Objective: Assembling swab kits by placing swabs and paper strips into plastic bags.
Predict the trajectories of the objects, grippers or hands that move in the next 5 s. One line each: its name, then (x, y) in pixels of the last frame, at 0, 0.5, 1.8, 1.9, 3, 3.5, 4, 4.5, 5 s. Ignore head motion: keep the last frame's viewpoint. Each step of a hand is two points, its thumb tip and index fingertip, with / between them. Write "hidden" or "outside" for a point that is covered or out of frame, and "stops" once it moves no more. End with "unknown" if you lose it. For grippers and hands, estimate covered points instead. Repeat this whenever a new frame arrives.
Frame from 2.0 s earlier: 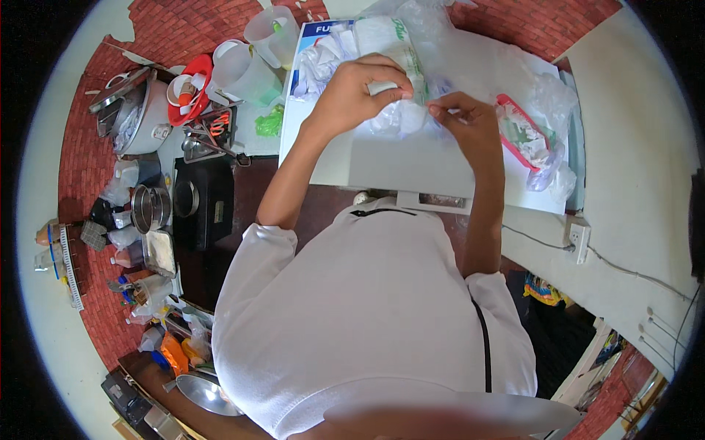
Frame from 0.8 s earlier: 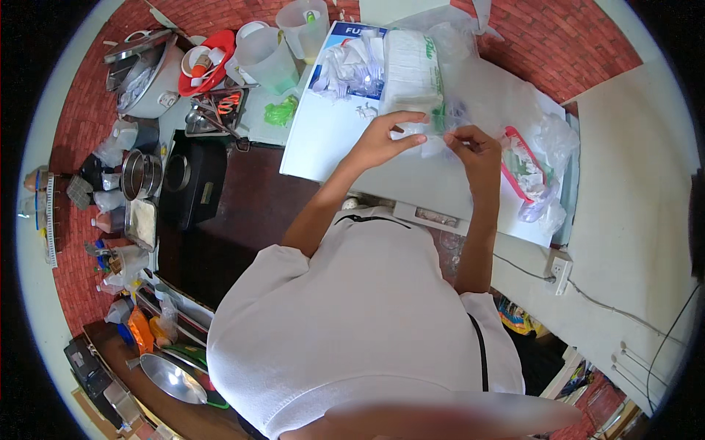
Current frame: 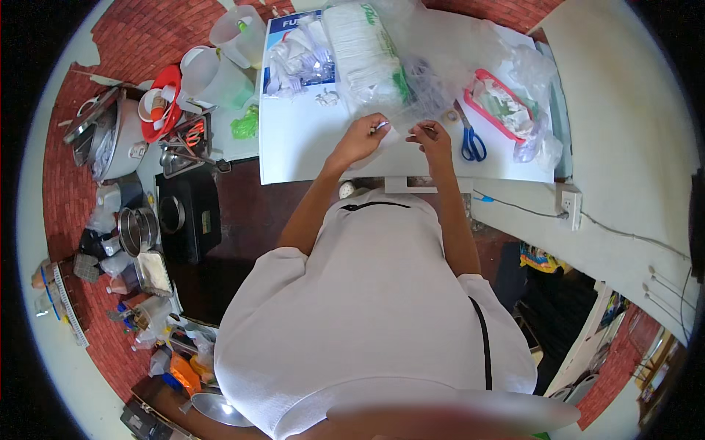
small clear bag with white paper and utensil: (390, 136) (342, 136) stops
small roll of clear tape: (452, 114) hidden (375, 112) (374, 112) (386, 117) (402, 126) (415, 119) (405, 115) (398, 117)
left hand: (392, 129)/(391, 129) (386, 157)/(391, 144) (367, 114)/(369, 97) (366, 114)/(369, 97) (381, 120)/(387, 118) (395, 130)/(397, 118) (407, 118)/(411, 106) (398, 118)/(398, 108) (387, 115)/(401, 99)
right hand: (416, 129)/(420, 126) (451, 131)/(457, 122) (380, 124)/(372, 114) (380, 123)/(371, 114) (392, 121)/(384, 115) (414, 129)/(404, 125) (428, 119)/(418, 120) (417, 119)/(407, 116) (406, 119)/(396, 115)

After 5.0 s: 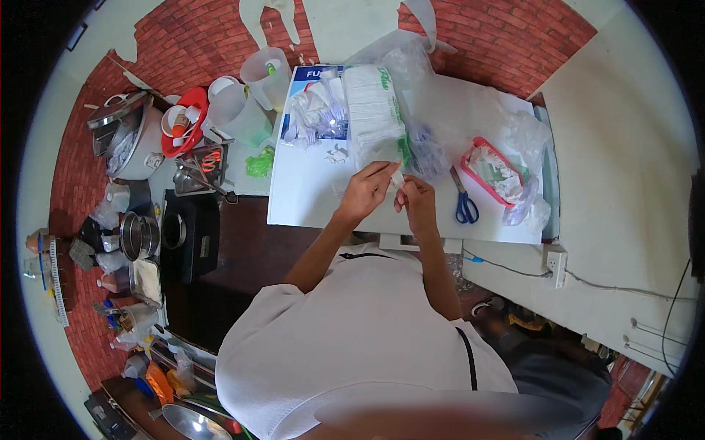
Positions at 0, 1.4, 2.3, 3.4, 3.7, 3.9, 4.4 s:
small roll of clear tape: (397, 179) (391, 173) (383, 173) (390, 173) (393, 178) (396, 179) (374, 171)
left hand: (387, 177)/(400, 164) (380, 172)/(390, 157) (377, 170)/(388, 156) (385, 174)/(393, 162) (386, 177)/(394, 166) (388, 179)/(396, 168) (372, 169)/(377, 165)
right hand: (403, 183)/(394, 178) (397, 177)/(388, 171) (391, 180)/(398, 163) (407, 177)/(404, 173) (410, 181)/(404, 176) (413, 184)/(407, 178) (409, 190)/(405, 183)

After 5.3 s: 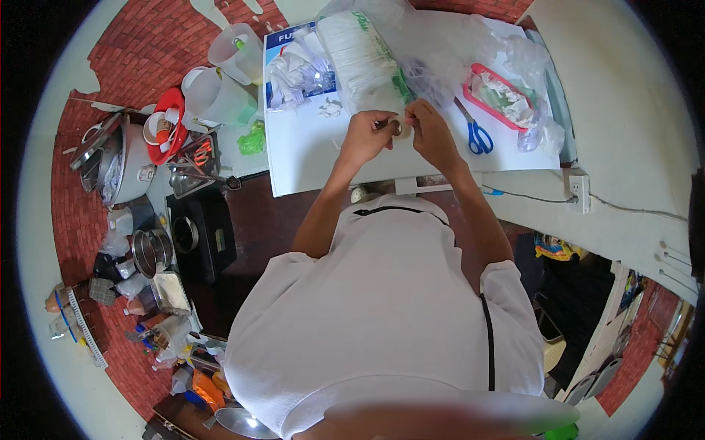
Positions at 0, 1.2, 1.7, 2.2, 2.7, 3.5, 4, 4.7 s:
small roll of clear tape: (400, 126) (426, 127) stops
blue-handled scissors: (474, 128) (474, 128) (474, 128) (474, 128) (474, 128) (475, 146) (480, 162) (480, 161)
left hand: (394, 125)/(399, 123) (427, 123)/(427, 115) (427, 108)/(427, 107) (427, 107)/(429, 107) (432, 107)/(433, 108) (432, 116)/(427, 113) (436, 122)/(432, 119) (437, 122)/(433, 118)
right hand: (414, 122)/(411, 116) (434, 121)/(435, 114) (419, 128)/(426, 108) (427, 128)/(419, 120) (430, 127)/(419, 128) (478, 166)/(486, 156) (488, 185)/(489, 167) (488, 183)/(488, 165)

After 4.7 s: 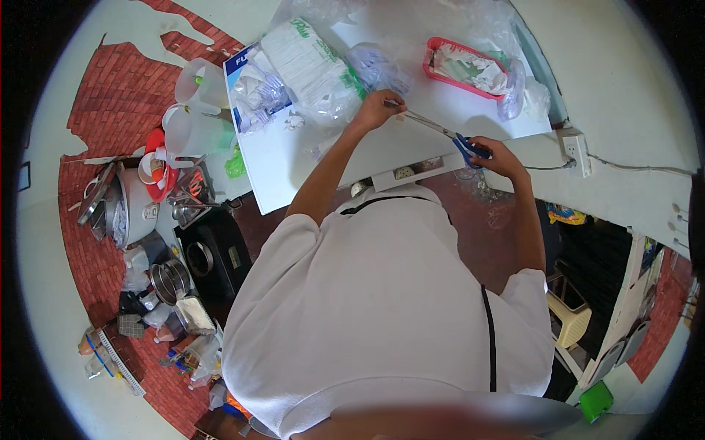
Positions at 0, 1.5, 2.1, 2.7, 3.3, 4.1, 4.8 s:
small roll of clear tape: (400, 117) (403, 115) (404, 133) (408, 134) (412, 136) (408, 124) (408, 124)
blue-handled scissors: (458, 140) (450, 136) (451, 134) (457, 121) (448, 110) stops
left hand: (405, 109)/(401, 105) (409, 105)/(404, 101) (403, 96)/(401, 94) (412, 169)/(421, 166) (395, 133)/(396, 131) (356, 134)/(359, 133) (358, 148)/(358, 144)
right hand: (471, 161)/(468, 142) (466, 156)/(461, 141) (467, 154)/(462, 139) (464, 136)/(462, 125) (409, 144)/(413, 125) (364, 145)/(361, 143) (374, 115)/(376, 114)

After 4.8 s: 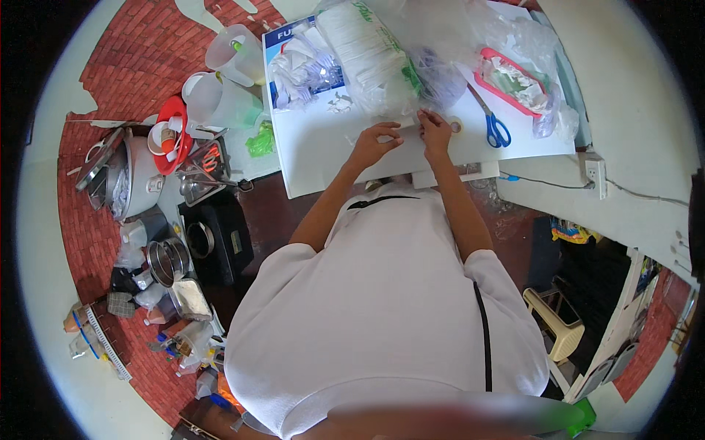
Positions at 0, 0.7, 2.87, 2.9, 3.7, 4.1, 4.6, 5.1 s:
small clear bag with white paper and utensil: (397, 129) (396, 128) (395, 124) (395, 124) (401, 125) (399, 126) (384, 140) (395, 134)
left hand: (401, 141)/(400, 138) (400, 144)/(399, 141) (403, 160)/(401, 157) (402, 159)/(400, 156) (395, 149)/(392, 146) (393, 140)/(392, 138) (382, 126)/(385, 127) (382, 167)/(381, 171)
right hand: (418, 112)/(418, 111) (430, 115)/(429, 114) (419, 132)/(413, 123) (419, 132)/(413, 123) (416, 144)/(407, 133) (416, 130)/(417, 120) (397, 134)/(401, 118) (388, 174)/(385, 175)

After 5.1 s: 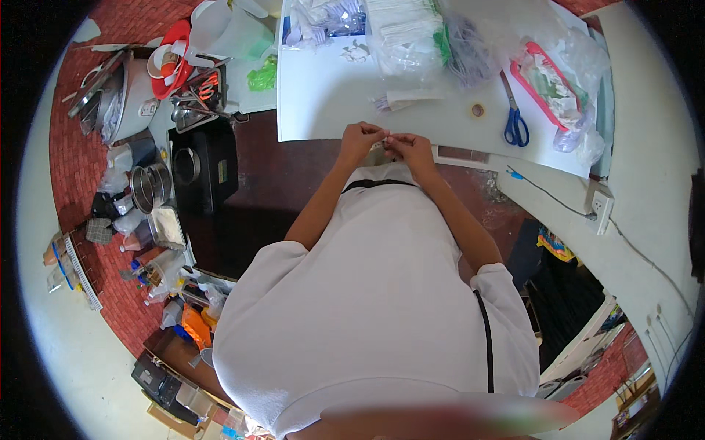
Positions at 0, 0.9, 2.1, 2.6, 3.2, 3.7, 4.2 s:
small clear bag with white paper and utensil: (408, 99) (408, 99) (424, 86) (467, 73) (451, 62) (456, 58) (437, 34)
left hand: (386, 130)/(383, 132) (391, 139)/(381, 141) (417, 89)/(409, 83) (478, 31)/(485, 24) (456, 10)/(469, 3) outside (458, 2)/outside
right hand: (390, 138)/(387, 138) (390, 146)/(388, 147) (461, 88)/(462, 79) (511, 49)/(514, 42) (486, 29)/(490, 14) (496, 18)/(494, 7) (474, 22)/(488, 7)

